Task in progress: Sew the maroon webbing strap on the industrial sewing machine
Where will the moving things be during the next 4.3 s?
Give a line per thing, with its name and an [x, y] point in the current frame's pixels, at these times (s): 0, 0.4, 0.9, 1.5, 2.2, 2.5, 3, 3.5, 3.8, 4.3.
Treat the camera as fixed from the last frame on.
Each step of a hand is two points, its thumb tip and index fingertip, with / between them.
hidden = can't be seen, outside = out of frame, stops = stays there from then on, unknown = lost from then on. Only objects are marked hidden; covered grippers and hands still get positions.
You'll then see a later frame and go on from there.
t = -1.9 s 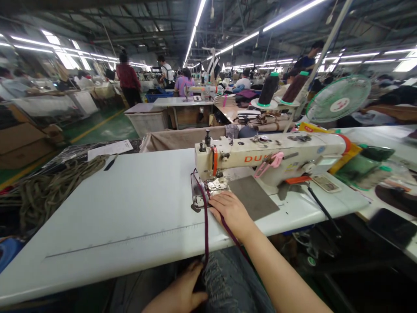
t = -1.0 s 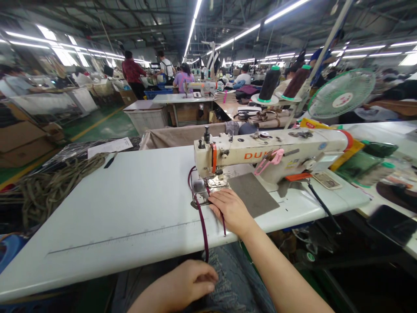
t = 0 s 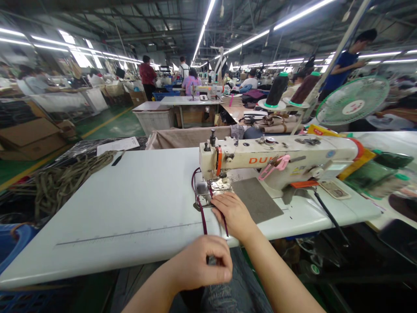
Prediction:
maroon webbing strap: [203, 216] [203, 214] [202, 213] [202, 214] [200, 214] [201, 220] [198, 212] [145, 214] [155, 226] [200, 232]
left hand: [234, 273]/[227, 281] [199, 307]/[201, 295] [198, 295]/[201, 286] [194, 298]/[194, 295] [188, 306]/[197, 308] [197, 218]/[199, 216] [186, 173]/[189, 166] [157, 192]/[160, 194] [154, 226]/[154, 243] [193, 282]/[181, 291]
right hand: [213, 209]/[209, 202] [213, 207]/[209, 201] [213, 207]/[208, 200] [211, 204]/[209, 192] [216, 200]/[215, 202] [217, 200]/[215, 201] [218, 200]/[216, 202] [219, 200]/[216, 200] [219, 201]/[215, 201] [203, 212]/[199, 202]

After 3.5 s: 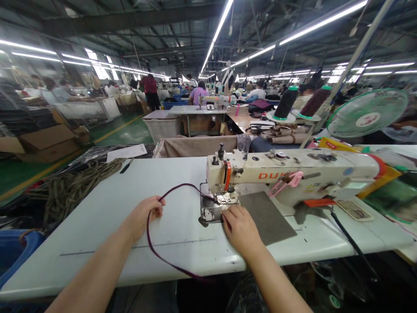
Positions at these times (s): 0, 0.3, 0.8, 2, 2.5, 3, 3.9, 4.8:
maroon webbing strap: [149, 228] [158, 241] [205, 252] [221, 239] [221, 237] [221, 236] [221, 233] [221, 231]
left hand: [162, 203]/[165, 205] [157, 243]/[156, 260] outside [208, 214]/[218, 206] [212, 214]/[217, 204] [211, 213]/[218, 205] [213, 215]/[218, 208] [192, 209]/[200, 202]
right hand: [225, 215]/[222, 215] [225, 217]/[221, 216] [208, 228]/[204, 217] [216, 227]/[208, 217] [218, 224]/[211, 217] stops

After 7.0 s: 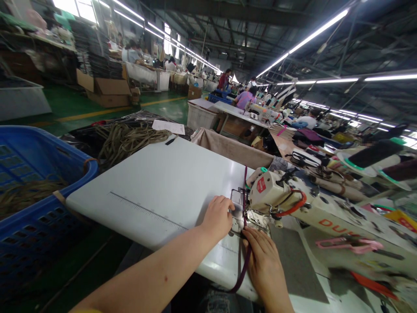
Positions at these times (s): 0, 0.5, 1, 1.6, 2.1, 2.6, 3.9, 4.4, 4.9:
left hand: [223, 213]/[232, 210] [222, 214]/[231, 210] [222, 213]/[231, 210] [221, 213]/[231, 210] [221, 213]/[230, 210] [221, 213]/[230, 210] [229, 203]/[231, 199] [242, 195]/[241, 189] [243, 191]/[244, 190]

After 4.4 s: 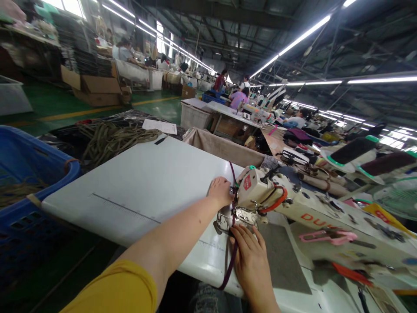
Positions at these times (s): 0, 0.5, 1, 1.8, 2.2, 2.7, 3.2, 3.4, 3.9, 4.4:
maroon webbing strap: [234, 217] [233, 216] [234, 217] [231, 195] [225, 197] [222, 199] [219, 201] [218, 202] [219, 199] [220, 197]
left hand: [231, 193]/[231, 187] [232, 189]/[234, 188] [222, 172]/[218, 174] [220, 207]/[219, 195] [220, 209]/[221, 190] [219, 210]/[219, 184] [219, 211]/[218, 184] [219, 211]/[218, 186] [219, 217]/[222, 195] [219, 215]/[222, 201]

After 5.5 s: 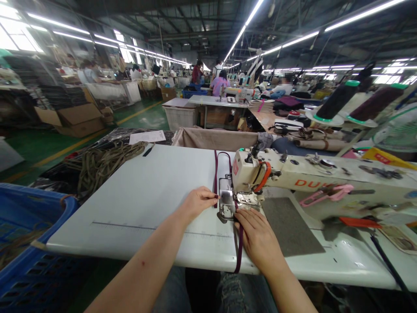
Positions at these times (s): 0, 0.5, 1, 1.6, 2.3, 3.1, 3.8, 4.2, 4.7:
maroon webbing strap: [216, 184] [215, 182] [215, 180] [216, 179] [230, 170] [232, 178] [229, 178] [229, 181] [229, 182]
left hand: [219, 200]/[220, 199] [220, 199]/[219, 199] [204, 186]/[199, 176] [196, 189]/[200, 187] [206, 197]/[212, 191] [200, 193]/[205, 191] stops

